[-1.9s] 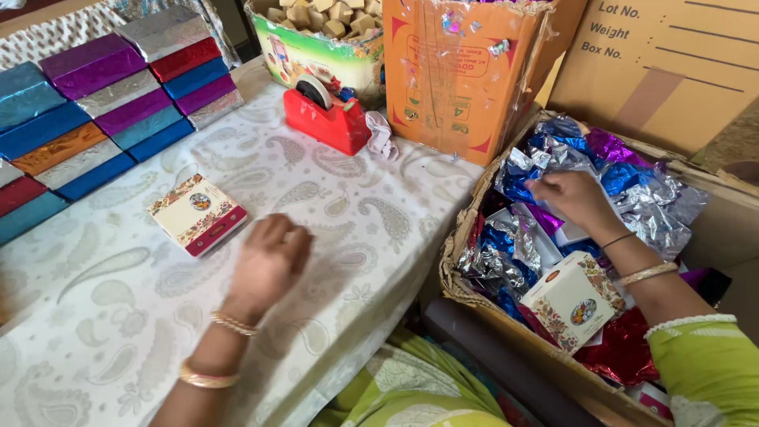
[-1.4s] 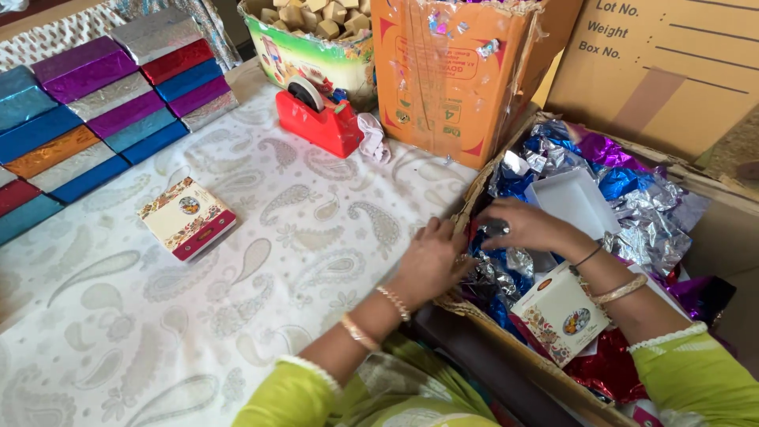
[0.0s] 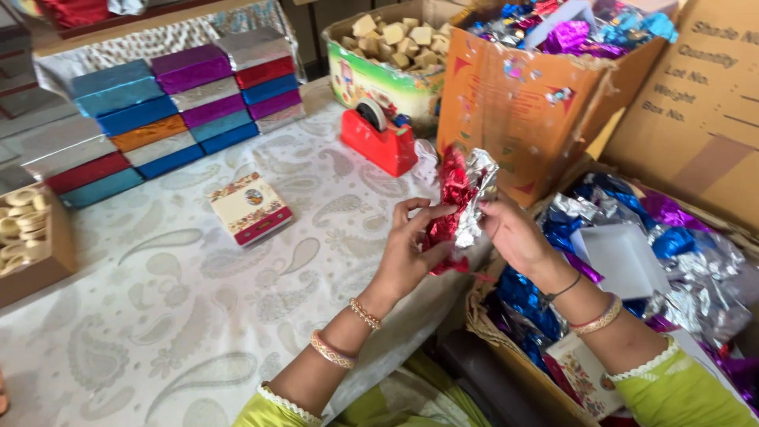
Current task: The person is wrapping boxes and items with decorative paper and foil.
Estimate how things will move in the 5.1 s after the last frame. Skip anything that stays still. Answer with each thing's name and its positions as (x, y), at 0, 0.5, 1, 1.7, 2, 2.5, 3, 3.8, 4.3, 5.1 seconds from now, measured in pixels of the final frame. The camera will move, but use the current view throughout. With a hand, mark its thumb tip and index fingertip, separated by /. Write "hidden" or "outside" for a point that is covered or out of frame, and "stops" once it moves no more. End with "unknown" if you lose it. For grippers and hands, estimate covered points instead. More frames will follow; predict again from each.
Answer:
red foil sheet with silver back: (460, 208) (377, 210) (302, 209) (261, 214) (267, 206) (272, 236) (293, 207) (261, 221) (244, 220) (226, 222)
left hand: (454, 251)/(454, 208) (340, 224)/(346, 194) (241, 215)/(235, 204) (250, 252)/(249, 226) (243, 259)/(249, 247) (274, 269)/(260, 243) (249, 255)/(240, 254) (218, 241)/(209, 227) (190, 241)/(197, 227) (177, 239)/(181, 231)
right hand: (480, 207)/(466, 183) (384, 194)/(401, 142) (341, 172)/(340, 158) (263, 200)/(266, 197) (271, 193)/(278, 194) (270, 207)/(265, 203) (291, 172)/(293, 172) (268, 188)/(280, 191) (240, 267)/(237, 250) (242, 275)/(259, 251)

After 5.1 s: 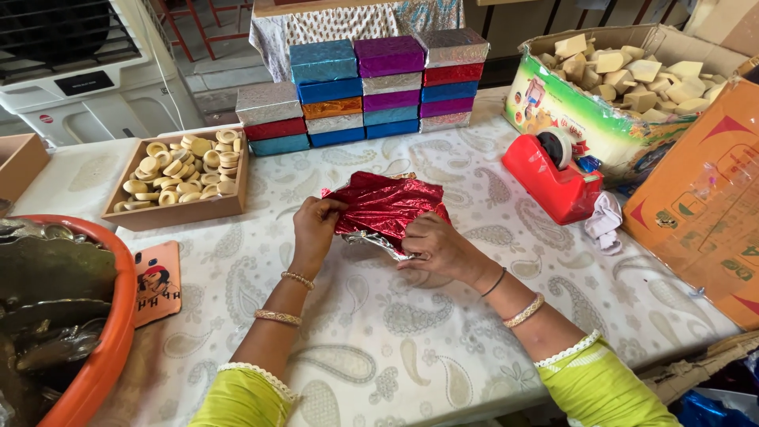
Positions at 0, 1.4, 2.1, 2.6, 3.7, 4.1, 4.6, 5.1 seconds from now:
left hand: (339, 212)/(344, 205) (362, 227)/(357, 224) (381, 232)/(376, 229) (329, 207)/(330, 210) (379, 249)/(383, 244) (366, 247)/(371, 241) (385, 236)/(378, 238) (374, 228)/(367, 231)
right hand: (398, 274)/(420, 255) (407, 253)/(412, 245) (406, 252)/(409, 243) (413, 255)/(416, 244) (413, 246)/(412, 222) (413, 246)/(414, 230) (406, 242)/(405, 234) (416, 232)/(417, 229)

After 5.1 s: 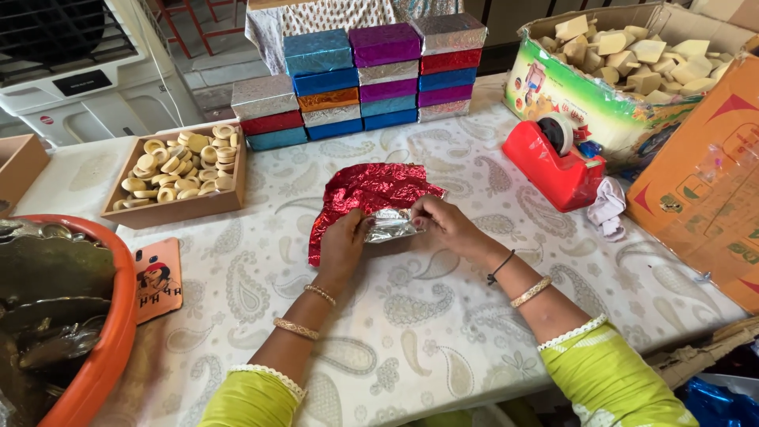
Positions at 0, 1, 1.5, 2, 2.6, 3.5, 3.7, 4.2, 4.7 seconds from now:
red foil sheet with silver back: (371, 204) (373, 218) (372, 224) (380, 230) (382, 239) (365, 236) stops
left hand: (372, 220)/(365, 223) (374, 223)/(357, 243) (399, 259)/(376, 210) (422, 278)/(420, 267) (424, 274)/(414, 223) (402, 254)/(383, 209) (402, 249)/(387, 221) (398, 244)/(390, 232) (393, 246)/(393, 232)
right hand: (414, 223)/(414, 220) (422, 230)/(420, 220) (442, 189)/(442, 196) (430, 206)/(435, 191) (436, 200)/(434, 189) (418, 259)/(414, 249) (424, 256)/(417, 245) (427, 236)/(416, 228) (418, 232)/(412, 223)

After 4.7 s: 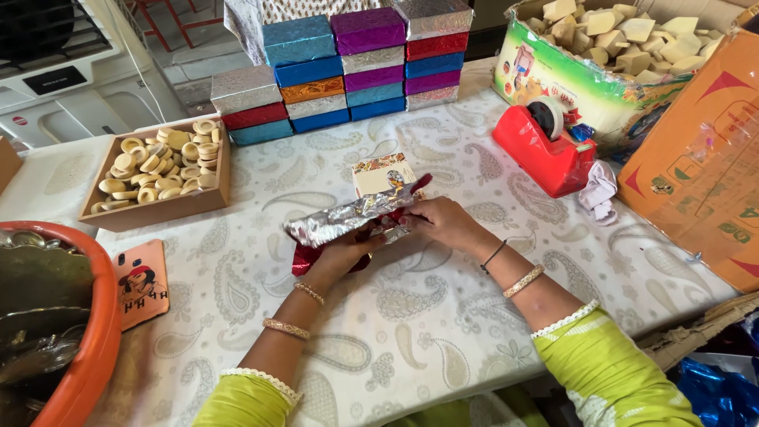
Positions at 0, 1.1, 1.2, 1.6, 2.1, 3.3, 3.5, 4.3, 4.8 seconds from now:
red foil sheet with silver back: (353, 225) (350, 228) (348, 223) (354, 229) (354, 228) (351, 225) (350, 228) (353, 205) (360, 209)
left hand: (384, 240)/(384, 225) (373, 222)/(367, 218) (365, 225)/(367, 217) (374, 229)/(373, 221) (376, 230)/(375, 223) (373, 221)/(372, 218) (367, 218)/(366, 215) stops
right hand: (409, 224)/(403, 215) (401, 236)/(398, 231) (405, 227)/(403, 224) (394, 243)/(384, 235) (398, 225)/(394, 216) (391, 244)/(379, 235) (394, 239)/(386, 230) (387, 234)/(385, 221) (389, 222)/(395, 217)

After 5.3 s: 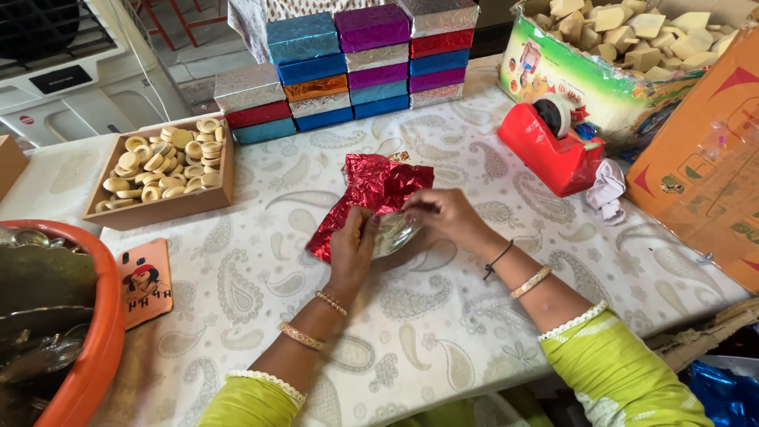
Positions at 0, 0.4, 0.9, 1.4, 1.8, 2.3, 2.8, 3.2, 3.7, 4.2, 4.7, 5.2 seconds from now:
red foil sheet with silver back: (372, 204) (380, 214) (384, 216) (385, 244) stops
left hand: (376, 218)/(373, 219) (401, 241)/(414, 246) (424, 275)/(417, 230) (423, 274)/(424, 254) (422, 274)/(423, 256) (435, 259)/(431, 255) (433, 284)/(451, 266) (423, 287)/(451, 266) (421, 280)/(445, 256) (424, 275)/(449, 253) (426, 280)/(447, 240) (432, 268)/(427, 217)
right hand: (404, 222)/(402, 218) (426, 195)/(440, 176) (433, 223)/(434, 174) (458, 217)/(441, 183) (459, 204)/(450, 183) (446, 200)/(436, 190) (448, 197)/(438, 185) (449, 190)/(450, 182) (445, 237)/(427, 207) (447, 235)/(428, 204) (453, 219)/(438, 191) (447, 215)/(437, 199)

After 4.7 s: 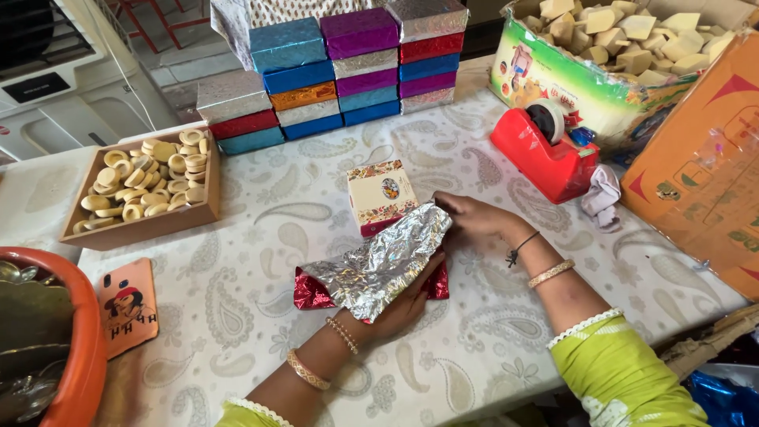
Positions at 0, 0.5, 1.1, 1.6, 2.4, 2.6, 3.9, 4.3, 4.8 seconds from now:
red foil sheet with silver back: (379, 263) (380, 260) (387, 236) (381, 234) stops
cream and maroon floral box: (382, 196) (382, 196) (382, 196) (382, 196) (382, 196) (382, 196) (369, 166) (376, 162) (375, 162)
left hand: (420, 295)/(440, 253) (426, 282)/(419, 229) (391, 273)/(372, 213) (392, 273)/(366, 212) (389, 267)/(355, 218) (386, 264)/(356, 206) (378, 268)/(373, 219) (379, 267)/(376, 221) (380, 267)/(379, 219)
right hand: (446, 227)/(430, 198) (439, 223)/(429, 207) (450, 197)/(445, 195) (431, 216)/(431, 189) (344, 221)/(336, 203) (358, 209)/(350, 192) (385, 181)/(385, 159) (394, 177)/(398, 159) (401, 163)/(398, 156)

